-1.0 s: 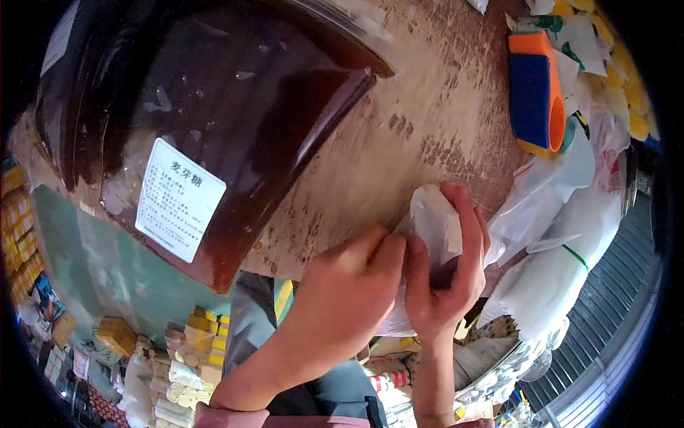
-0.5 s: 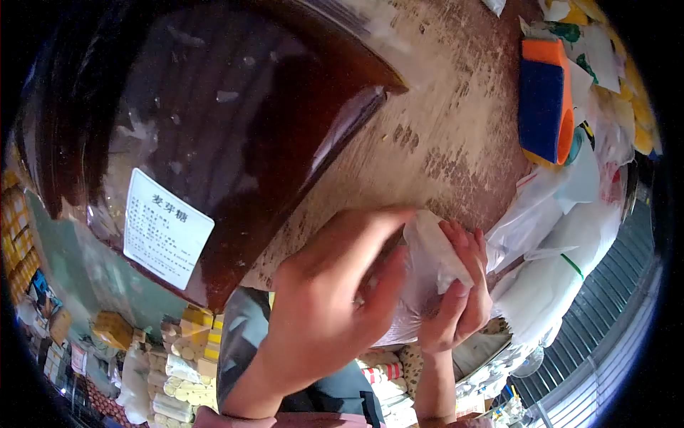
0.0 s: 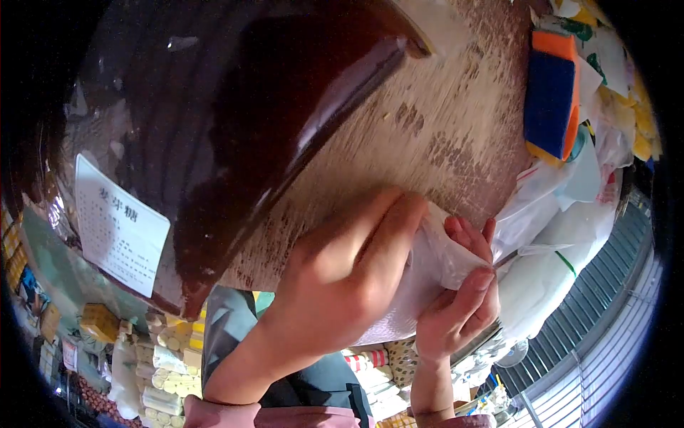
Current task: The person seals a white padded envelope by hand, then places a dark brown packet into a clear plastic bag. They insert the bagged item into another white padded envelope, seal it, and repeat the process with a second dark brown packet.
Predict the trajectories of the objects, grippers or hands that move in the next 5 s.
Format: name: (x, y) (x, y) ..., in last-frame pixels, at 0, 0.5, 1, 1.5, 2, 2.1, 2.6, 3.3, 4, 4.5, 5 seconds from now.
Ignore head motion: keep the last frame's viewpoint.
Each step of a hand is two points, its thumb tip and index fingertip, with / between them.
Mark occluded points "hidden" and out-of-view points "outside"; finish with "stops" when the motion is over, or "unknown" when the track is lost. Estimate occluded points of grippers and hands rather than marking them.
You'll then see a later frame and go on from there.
white padded envelope: (425, 273) (422, 274) (418, 281) (408, 274) (418, 277) (417, 277) (432, 285) (445, 326) (450, 347) hidden hidden
left hand: (387, 229)/(415, 203) (401, 234)/(407, 211) (399, 262)/(390, 248) (371, 242)/(370, 236) (362, 234)/(354, 234) (369, 247)/(358, 234) (418, 277)/(386, 263) (411, 328)/(408, 313) (457, 353)/(430, 292) unknown
right hand: (487, 274)/(451, 234) (404, 290)/(456, 238) (460, 287)/(443, 243) (425, 285)/(417, 258) (355, 311)/(373, 267) (346, 317)/(369, 269) (411, 316)/(438, 276) (480, 304)/(486, 287) (487, 345)/(488, 306) unknown

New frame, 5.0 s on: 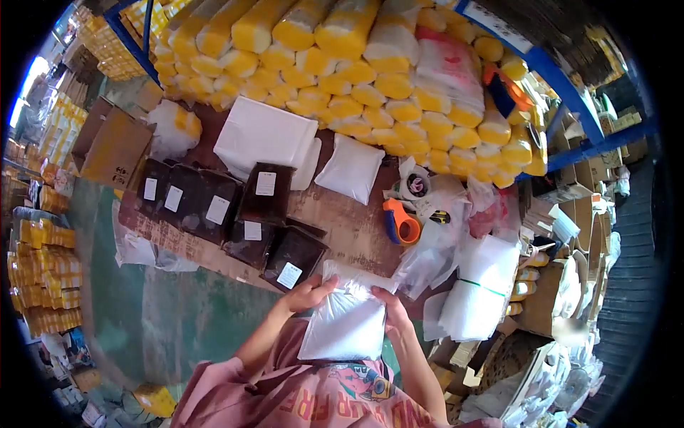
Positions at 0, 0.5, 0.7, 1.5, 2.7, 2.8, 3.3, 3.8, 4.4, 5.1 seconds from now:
white padded envelope: (348, 312) (325, 266) (329, 258) (334, 271) (345, 231) (348, 219) (353, 201) (357, 169) (354, 171) (350, 175)
left hand: (338, 281)/(342, 287) (297, 237)/(318, 248) (316, 260)/(326, 252) (329, 281)/(330, 268) (342, 266)/(340, 241) (353, 265)/(354, 237) (340, 208)/(338, 198) (346, 176)/(335, 160) (349, 177)/(329, 171) (348, 168)/(346, 148)
right hand: (373, 290)/(363, 287) (357, 249)/(349, 245) (349, 244)/(348, 242) (342, 279)/(348, 273) (343, 245)/(345, 237) (357, 232)/(351, 229) (365, 196)/(361, 195) (361, 173)/(368, 170) (361, 171)/(369, 173) (356, 171)/(368, 155)

